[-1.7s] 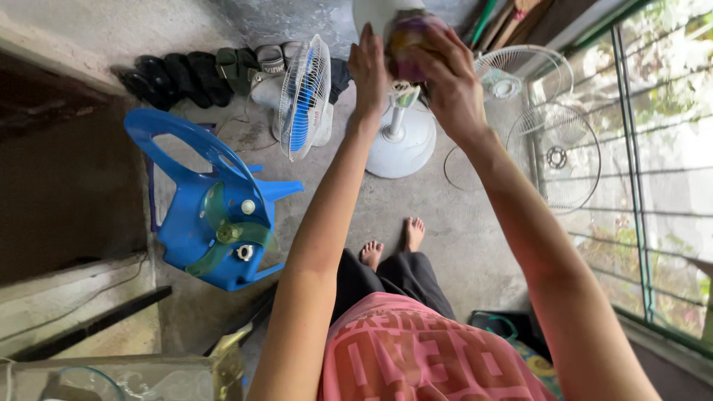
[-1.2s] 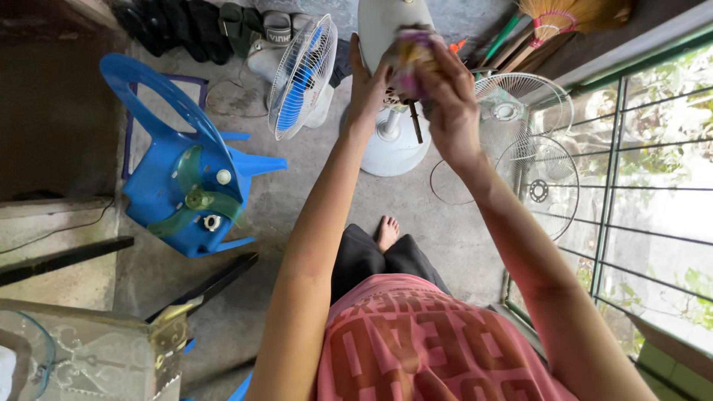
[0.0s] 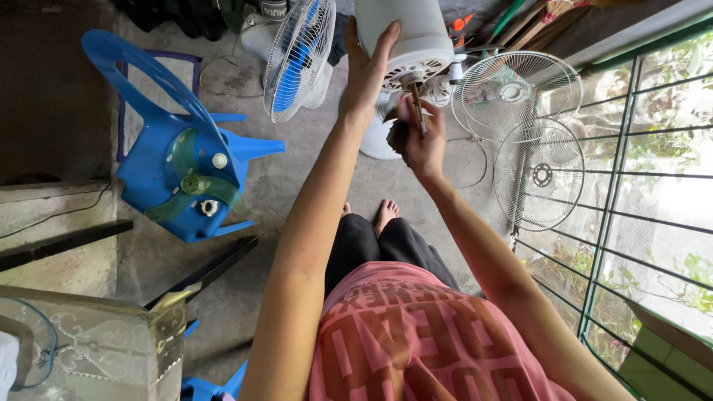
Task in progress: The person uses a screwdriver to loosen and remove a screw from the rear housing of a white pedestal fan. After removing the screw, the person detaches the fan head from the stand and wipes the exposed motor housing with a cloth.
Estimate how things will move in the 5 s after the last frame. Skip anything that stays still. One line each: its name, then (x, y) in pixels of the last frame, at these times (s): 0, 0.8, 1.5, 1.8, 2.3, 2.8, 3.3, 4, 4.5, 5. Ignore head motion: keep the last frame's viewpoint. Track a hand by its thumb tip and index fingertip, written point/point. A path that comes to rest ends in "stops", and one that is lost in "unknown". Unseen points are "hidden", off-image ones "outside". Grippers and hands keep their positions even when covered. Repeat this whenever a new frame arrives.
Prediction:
dirty multicolored cleaning cloth: (401, 126) (391, 110) (376, 151) (398, 116) (408, 110) (436, 81) (429, 102) (399, 101) (382, 101) (403, 79)
left hand: (393, 33)/(351, 17) (391, 36)/(354, 17) (388, 39)/(355, 17) (390, 45)/(357, 22) (389, 40)/(362, 17) (383, 33)/(354, 15) (384, 34)/(352, 18) (342, 88)/(339, 74) (320, 192)/(325, 186) (335, 199)/(339, 194)
right hand: (421, 124)/(416, 96) (392, 130)/(389, 102) (390, 136)/(385, 119) (407, 101)/(395, 97) (417, 94)/(424, 78) (432, 95)/(420, 80) (426, 100)/(425, 82) (412, 124)/(390, 114) (386, 119)/(373, 115) (398, 104)/(387, 93)

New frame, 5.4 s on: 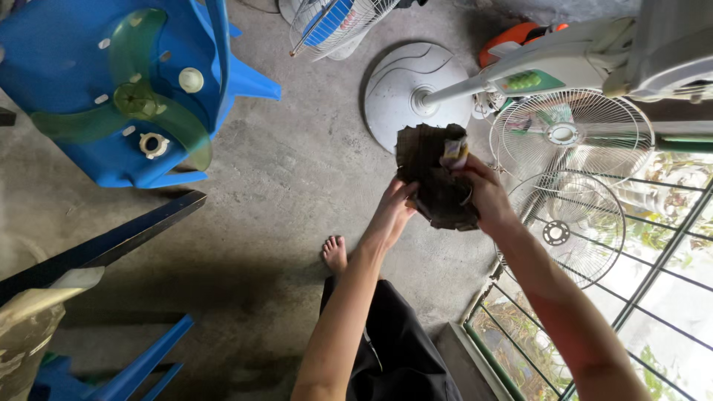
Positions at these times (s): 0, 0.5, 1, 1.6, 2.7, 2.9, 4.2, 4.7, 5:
dirty multicolored cleaning cloth: (437, 175) (429, 74) (506, 46) (543, 45) (581, 18) (605, 35) (456, 74) (487, 75) (502, 78)
left hand: (414, 185)/(416, 172) (441, 89)/(437, 68) (520, 43)/(533, 25) (533, 78)/(527, 43) (593, 79)/(629, 37) (608, 87)/(644, 58) (458, 75)/(469, 81) (484, 84)/(498, 95) (518, 96)/(519, 102)
right hand: (461, 170)/(446, 154) (677, 69)/(651, 47) (647, 54)/(639, 36) (637, 45)/(637, 31) (629, 63)/(629, 53) (630, 57)/(631, 46) (644, 68)/(626, 42) (644, 84)/(624, 58) (645, 98)/(631, 68)

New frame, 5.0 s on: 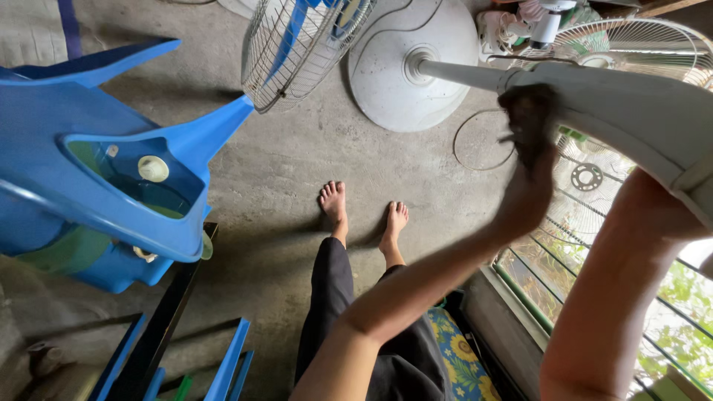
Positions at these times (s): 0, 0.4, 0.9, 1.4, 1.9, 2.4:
dirty multicolored cleaning cloth: (529, 117) (504, 86) (537, 97) (537, 132) (551, 241) (635, 232)
left hand: (555, 155)/(553, 144) (516, 101)/(524, 97) (559, 109)/(568, 88) (562, 154)/(568, 171) (544, 234)/(541, 252) (617, 209)/(605, 150)
right hand: outside outside outside outside (606, 203)/(563, 196) (664, 238)/(679, 210)

